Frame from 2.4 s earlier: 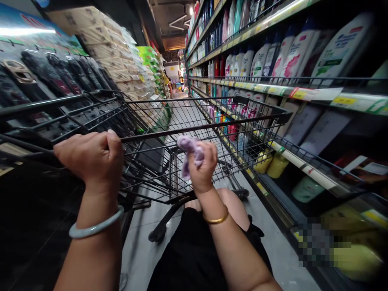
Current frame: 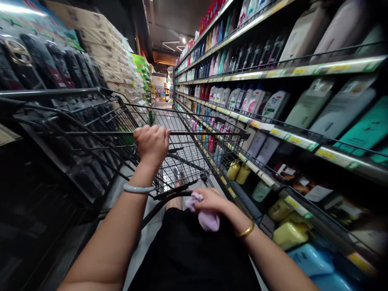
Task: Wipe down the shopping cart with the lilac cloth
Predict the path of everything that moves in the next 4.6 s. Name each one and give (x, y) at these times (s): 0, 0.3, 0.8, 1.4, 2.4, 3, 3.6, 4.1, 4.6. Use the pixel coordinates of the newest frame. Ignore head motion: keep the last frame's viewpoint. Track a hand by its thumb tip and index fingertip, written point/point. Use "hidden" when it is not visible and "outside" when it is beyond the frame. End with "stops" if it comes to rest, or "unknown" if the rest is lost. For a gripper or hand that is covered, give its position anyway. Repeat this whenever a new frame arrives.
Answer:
lilac cloth: (204, 212) (185, 216) (212, 156) (173, 163) (152, 141) (143, 156) (148, 165) (142, 159) (138, 152)
black wire shopping cart: (169, 148) (165, 149) (167, 145) (172, 143) (159, 146) (163, 147) (164, 148) stops
left hand: (171, 131)/(165, 139) (170, 132)/(165, 140) (171, 130)/(166, 138) (172, 128)/(167, 135) (139, 129)/(133, 138) (136, 129)/(131, 138) (133, 130)/(127, 140) (135, 132)/(127, 141) (141, 135)/(129, 141)
right hand: (195, 204)/(196, 200) (189, 218)/(188, 219) (214, 152)/(216, 150) (178, 157)/(178, 152) (151, 144)/(146, 135) (141, 157)/(140, 151) (141, 171)/(141, 165) (139, 163)/(138, 156) (136, 161)/(134, 153)

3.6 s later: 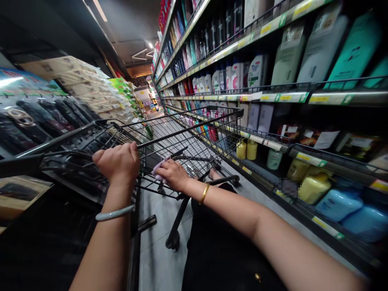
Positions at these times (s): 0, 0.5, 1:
lilac cloth: (158, 170) (150, 166) (144, 161)
left hand: (133, 144)/(132, 154) (135, 145)/(132, 155) (141, 146)/(134, 155)
right hand: (154, 176)/(153, 171) (149, 170)/(146, 165) (145, 168)/(142, 163)

